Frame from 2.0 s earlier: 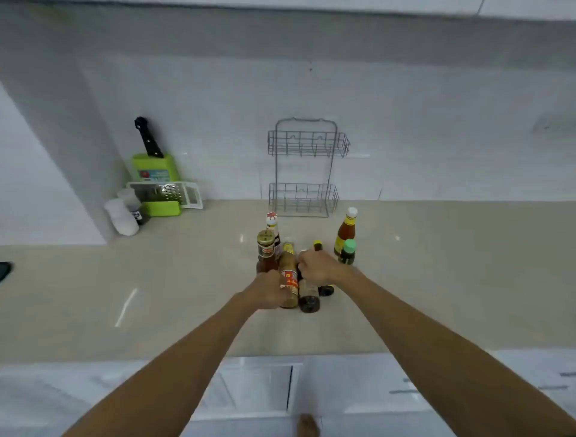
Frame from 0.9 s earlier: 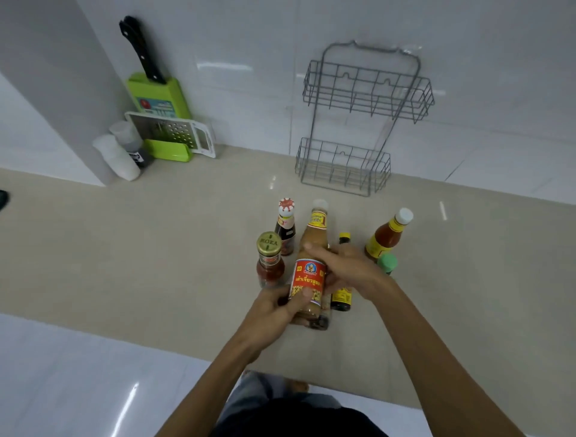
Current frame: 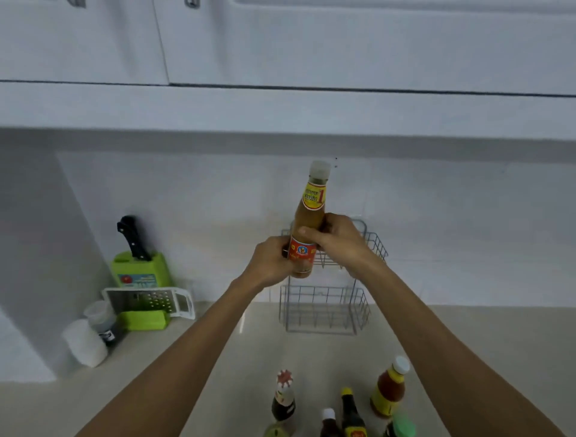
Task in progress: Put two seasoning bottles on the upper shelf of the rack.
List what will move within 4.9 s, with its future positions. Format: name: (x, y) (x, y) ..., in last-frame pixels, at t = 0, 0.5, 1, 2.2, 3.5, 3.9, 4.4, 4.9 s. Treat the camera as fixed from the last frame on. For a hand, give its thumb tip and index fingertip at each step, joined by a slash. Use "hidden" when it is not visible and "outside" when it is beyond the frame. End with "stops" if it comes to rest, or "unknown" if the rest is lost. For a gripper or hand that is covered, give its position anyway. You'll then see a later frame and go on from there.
tall tan sauce bottle with red label: (309, 221) (300, 211) (296, 215) stops
dark sauce bottle with white cap: (330, 429) hidden hidden outside (332, 222) (331, 209) (315, 219) (315, 220)
left hand: (314, 264)/(306, 245) (310, 239)/(298, 229) (307, 243)/(291, 236) outside (334, 252)/(322, 238) (307, 236)/(282, 218) (297, 238)/(285, 233) (305, 252)/(294, 239)
right hand: (297, 231)/(304, 223) (292, 214)/(300, 207) (290, 220)/(300, 217) outside (318, 227)/(331, 217) (322, 214)/(334, 200) (311, 228)/(319, 214) (326, 239)/(336, 229)

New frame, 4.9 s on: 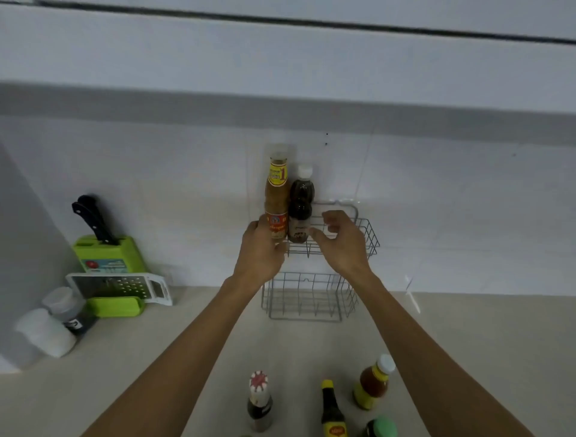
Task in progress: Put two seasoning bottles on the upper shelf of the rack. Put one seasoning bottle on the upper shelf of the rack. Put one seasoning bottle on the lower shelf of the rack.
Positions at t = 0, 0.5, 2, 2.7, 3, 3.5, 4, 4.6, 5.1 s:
Maggi bottle with yellow cap: (332, 417) outside (325, 206) stops
red sauce bottle with gold lid: outside outside outside outside outside outside outside outside (180, 418)
left hand: (287, 242)/(275, 227) (306, 385)/(315, 377) (284, 234)/(288, 237) (287, 237)/(292, 229) (275, 286)/(275, 270) (216, 422)/(229, 380) outside outside (225, 391)/(212, 385)
right hand: (310, 228)/(323, 215) (330, 421)/(333, 412) (313, 215)/(328, 209) (332, 221)/(339, 213) (311, 278)/(318, 254) (260, 421)/(257, 403) outside outside/(212, 396) (155, 348)/(199, 323)

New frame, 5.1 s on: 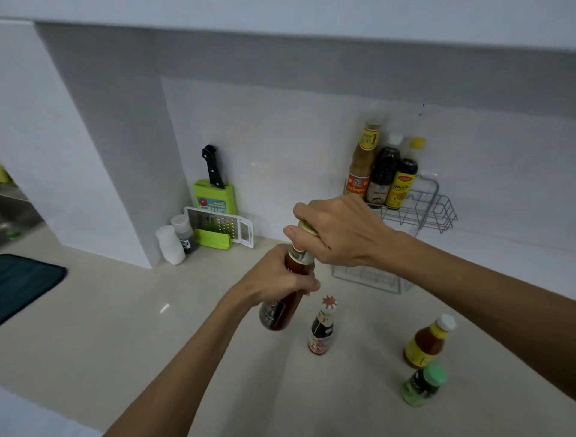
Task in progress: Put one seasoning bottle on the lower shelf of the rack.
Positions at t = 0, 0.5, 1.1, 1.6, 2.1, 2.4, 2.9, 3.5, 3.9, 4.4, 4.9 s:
red sauce bottle with gold lid: (289, 284) (311, 260) (345, 248) (358, 246) (346, 241) (346, 232) stops
small dark bottle with red-and-white cap: (323, 327) (323, 327) (323, 327) (323, 327) (323, 327) (323, 327) (323, 327) (324, 321) (330, 322) (340, 285) (337, 265)
left hand: (315, 284)/(306, 278) (337, 259)/(332, 253) (361, 264)/(360, 241) (357, 260)/(359, 240) (338, 249)/(342, 239) (343, 241)/(341, 240) (337, 249)/(329, 235) (325, 346)/(331, 320) (326, 342)/(334, 341) (343, 304)/(344, 295) (344, 283)/(345, 272)
right hand: (287, 225)/(309, 225) (302, 200)/(328, 204) (345, 210)/(361, 210) (348, 237)/(362, 234) (338, 232)/(355, 229) (339, 224)/(354, 222) (362, 247)/(360, 235) (339, 314)/(323, 296) (337, 303)/(352, 299) (353, 258)/(364, 270) (350, 234)/(362, 252)

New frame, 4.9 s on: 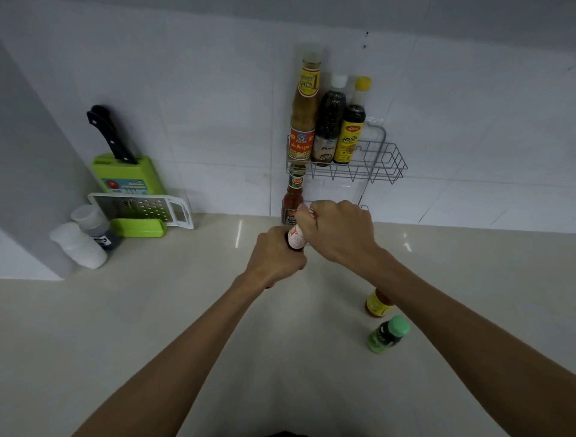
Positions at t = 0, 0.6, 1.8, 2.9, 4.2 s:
small dark bottle with red-and-white cap: (292, 242) (304, 240) (310, 205) stops
small bottle with green cap: (388, 334) (388, 334) (388, 334) (389, 338) (396, 257)
left hand: (303, 259)/(302, 248) (310, 256)/(311, 234) (298, 217)/(295, 191) (383, 353)/(389, 319) (395, 285)/(394, 269)
right hand: (303, 205)/(319, 224) (301, 228)/(311, 218) (310, 185)/(322, 189) (398, 333)/(397, 314) (401, 251)/(410, 235)

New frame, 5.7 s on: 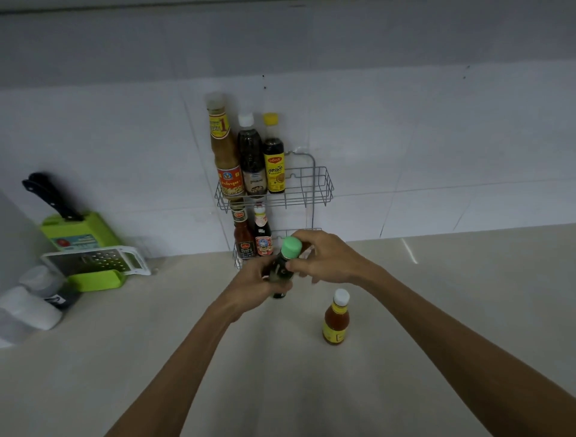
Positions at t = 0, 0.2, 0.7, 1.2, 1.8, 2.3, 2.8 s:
small bottle with green cap: (284, 264) (286, 251) (287, 232) (279, 234) (279, 240) stops
chili sauce bottle with yellow label and white cap: (337, 318) (337, 318) (337, 318) (337, 318) (337, 323) (311, 335) (307, 325)
left hand: (292, 285)/(294, 265) (298, 270)/(292, 251) (268, 252)/(271, 244) (267, 248)/(272, 242) (325, 333)/(322, 304) (318, 358)/(333, 335) (319, 353)/(323, 335)
right hand: (284, 264)/(284, 248) (281, 252)/(288, 243) (289, 240)/(282, 225) (282, 235)/(284, 220) (335, 317)/(335, 306) (307, 319)/(328, 298) (308, 286)/(347, 287)

